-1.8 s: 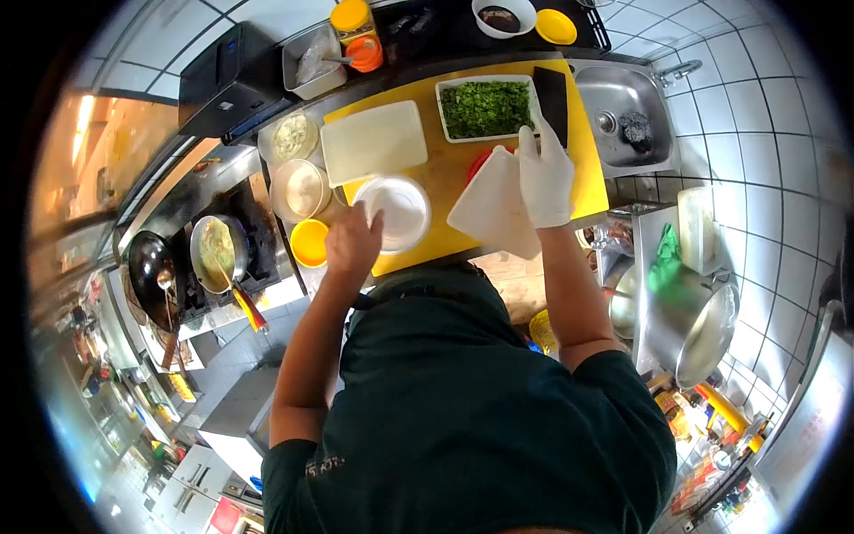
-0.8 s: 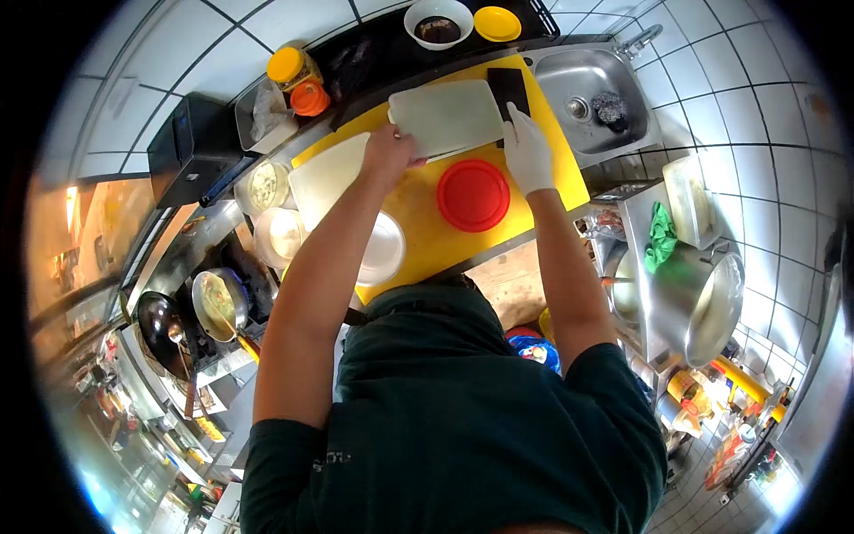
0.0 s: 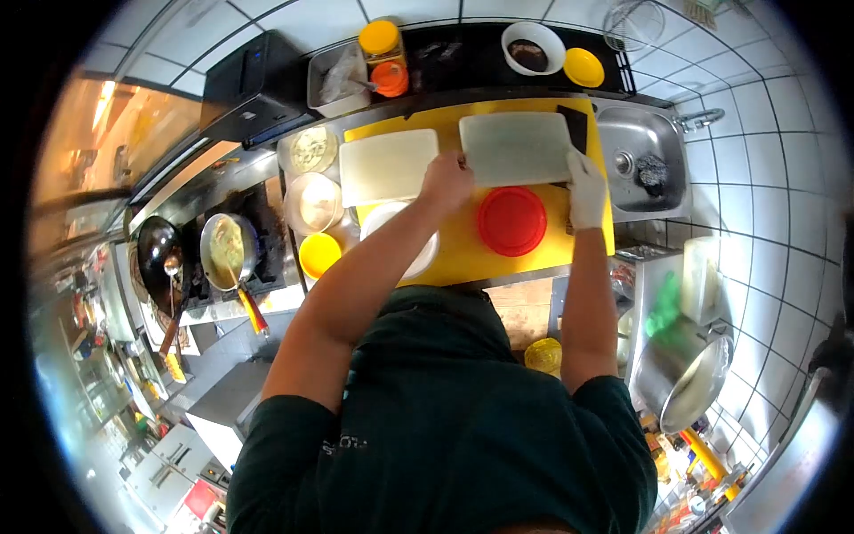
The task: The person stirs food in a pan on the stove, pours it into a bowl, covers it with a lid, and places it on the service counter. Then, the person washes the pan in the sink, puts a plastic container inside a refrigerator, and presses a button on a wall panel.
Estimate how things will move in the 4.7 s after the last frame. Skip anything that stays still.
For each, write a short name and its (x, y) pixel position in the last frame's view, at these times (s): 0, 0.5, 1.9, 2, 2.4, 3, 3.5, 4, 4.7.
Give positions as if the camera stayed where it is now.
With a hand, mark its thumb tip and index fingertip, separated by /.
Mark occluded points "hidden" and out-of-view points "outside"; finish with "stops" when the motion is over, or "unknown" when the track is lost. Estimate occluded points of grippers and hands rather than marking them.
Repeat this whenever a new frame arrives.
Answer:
translucent rectangular lid: (515, 147) (391, 173) (478, 136) stops
plastic container of chopped greens: (515, 150) (391, 177) (479, 140) stops
round red lid: (511, 220) (511, 220) (511, 220) (511, 220) (482, 221) stops
ladle with yellow handle: (242, 294) (242, 294) (242, 294) (242, 294) (242, 294) (242, 294) (219, 302) (223, 325) (212, 302)
left hand: (463, 170)/(462, 166) (341, 204)/(343, 195) (419, 188)/(398, 167) (396, 208)/(378, 181) (384, 249)/(369, 220) (237, 349)/(221, 325) (232, 342)/(230, 339) (233, 367)/(226, 357) (221, 344)/(219, 339)
right hand: (571, 156)/(567, 149) (447, 177)/(454, 167) (531, 173)/(547, 158) (507, 211)/(527, 187) (465, 248)/(475, 218) (495, 262)/(514, 235) (454, 360)/(476, 349) (464, 371)/(483, 363) (474, 365)/(494, 357)

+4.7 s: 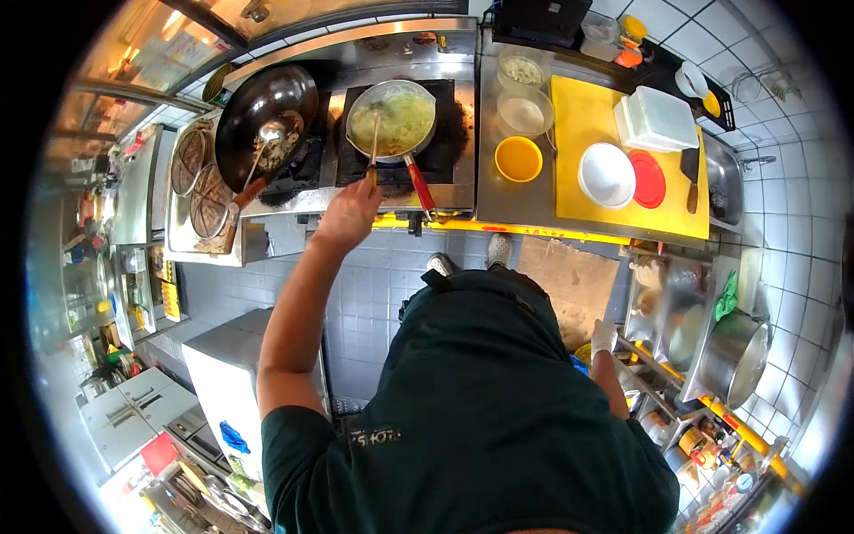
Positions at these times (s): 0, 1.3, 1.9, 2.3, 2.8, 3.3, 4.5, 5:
ladle with yellow handle: (374, 154) (391, 136) (373, 165) (398, 141) (395, 167) (373, 147) (370, 166) (343, 159)
left hand: (373, 203)/(375, 195) (376, 188)/(385, 170) (376, 185)/(374, 173) (399, 192)/(403, 173) (382, 213)/(389, 195) (385, 193)/(385, 186) (341, 192)/(348, 181) (343, 204)/(340, 188)

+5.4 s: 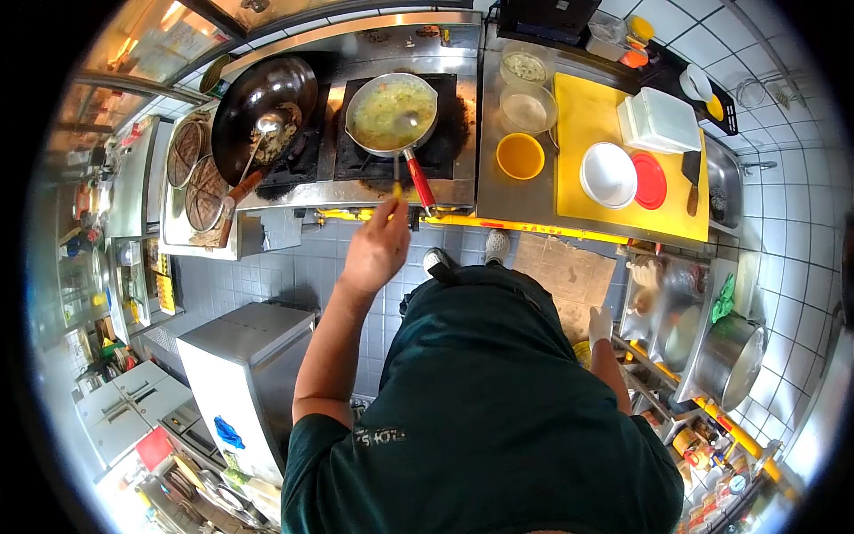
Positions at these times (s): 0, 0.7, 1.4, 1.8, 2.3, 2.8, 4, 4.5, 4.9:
ladle with yellow handle: (396, 168) (384, 128) (400, 163) (388, 130) (388, 159) (364, 138) (356, 144) (390, 183) (336, 164)
left hand: (404, 226)/(404, 204) (400, 174)/(401, 152) (377, 211)/(386, 195) (382, 180)/(389, 162) (386, 199)/(389, 185) (374, 187)/(375, 170) (363, 202)/(366, 180) (401, 253)/(406, 235) (318, 211)/(324, 203)
right hand: (592, 308)/(601, 304) (587, 314)/(597, 310) (586, 316)/(596, 316) (573, 331)/(576, 325) (565, 333)/(574, 329) (580, 304)/(590, 302) (588, 305)/(597, 305) (591, 304)/(594, 300) (587, 303)/(596, 297)

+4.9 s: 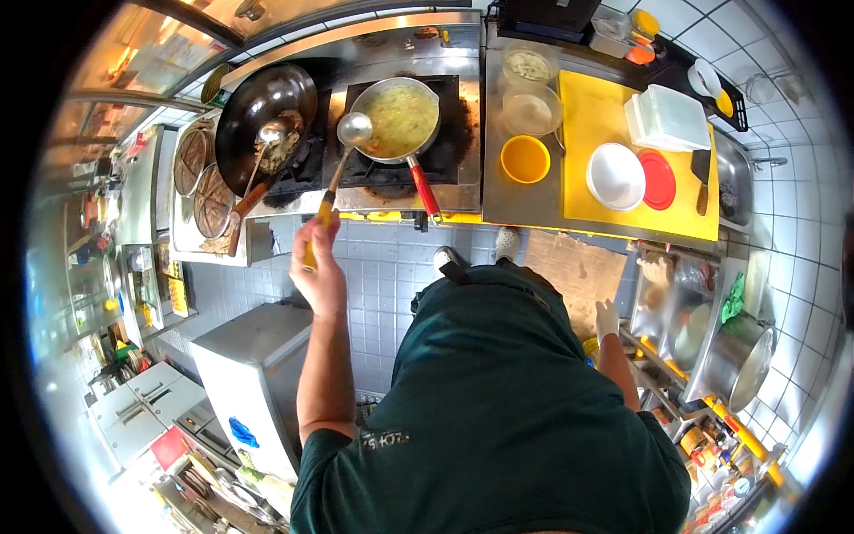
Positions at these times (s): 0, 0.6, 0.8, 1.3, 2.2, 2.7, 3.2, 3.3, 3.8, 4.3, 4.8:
ladle with yellow handle: (335, 182) (370, 172) (381, 166) (394, 144) (373, 119) (352, 137) (366, 134) (373, 132) (367, 154) (336, 169) (380, 139)
left hand: (320, 229)/(326, 221) (340, 184)/(350, 183) (352, 171)/(361, 171) (365, 142)/(372, 146) (339, 117)/(347, 122) (323, 140)/(331, 142) (348, 136)/(356, 136) (354, 135)/(361, 135) (340, 154)/(350, 154) (310, 173)/(320, 171) (329, 151)/(336, 144)
right hand: (595, 304)/(604, 297) (595, 314)/(598, 307) (594, 312)/(603, 307) (603, 309)/(602, 302) (605, 304)/(612, 298) (604, 303)/(610, 298) (599, 313)/(600, 306) (596, 314)/(602, 308) (581, 325)/(586, 323) (567, 341)/(576, 337) (573, 344)/(574, 339)

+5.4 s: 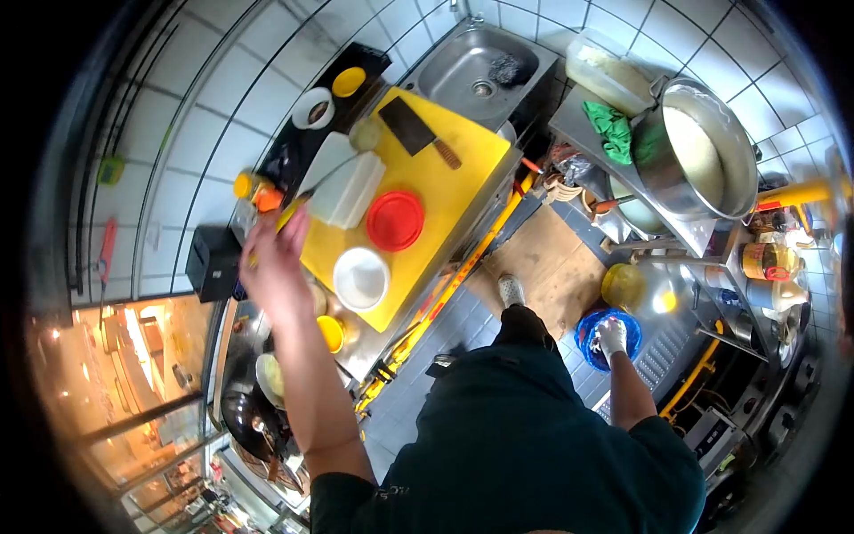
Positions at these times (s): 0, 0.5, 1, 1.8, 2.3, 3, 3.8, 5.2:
ladle with yellow handle: (316, 186) (461, 58) (467, 60) (260, 411) (271, 431) (263, 429) (267, 445) (363, 366)
saucepan with red handle: (271, 379) (271, 379) (271, 379) (271, 379) (271, 379) (271, 379) (274, 386) (386, 288)
left hand: (267, 222)/(274, 214) (463, 86)/(465, 74) (460, 104)/(466, 90) (299, 435)/(288, 426) (297, 455)/(287, 448) (288, 457)/(279, 449) (284, 457)/(278, 452) (388, 403)/(381, 391)
right hand: (598, 325)/(604, 320) (614, 363)/(621, 364) (615, 329)/(617, 326) (446, 345)/(449, 342) (353, 418)/(353, 397) (367, 407)/(369, 411) (299, 418)/(307, 419) (421, 370)/(432, 371)

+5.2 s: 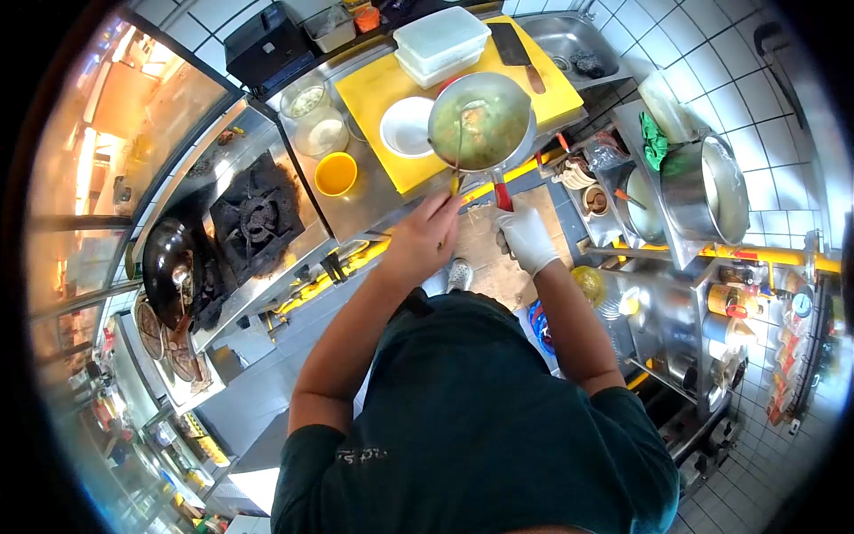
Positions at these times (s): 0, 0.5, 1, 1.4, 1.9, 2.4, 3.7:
ladle with yellow handle: (458, 160) (433, 152) (407, 133) (392, 125) (395, 167) (389, 146) (396, 154)
saucepan with red handle: (482, 123) (471, 103) (455, 94) (442, 88) (438, 89) (443, 88) (440, 79)
left hand: (454, 220)/(459, 199) (428, 219)/(433, 197) (405, 200)/(408, 181) (397, 187)/(396, 169) (371, 241)/(380, 214) (362, 218)/(369, 199) (369, 220)/(369, 198)
right hand: (490, 209)/(493, 219) (466, 183)/(471, 189) (454, 179)/(464, 184) (446, 175)/(459, 178) (445, 172)/(457, 179) (449, 169)/(460, 175) (449, 172)/(462, 172)

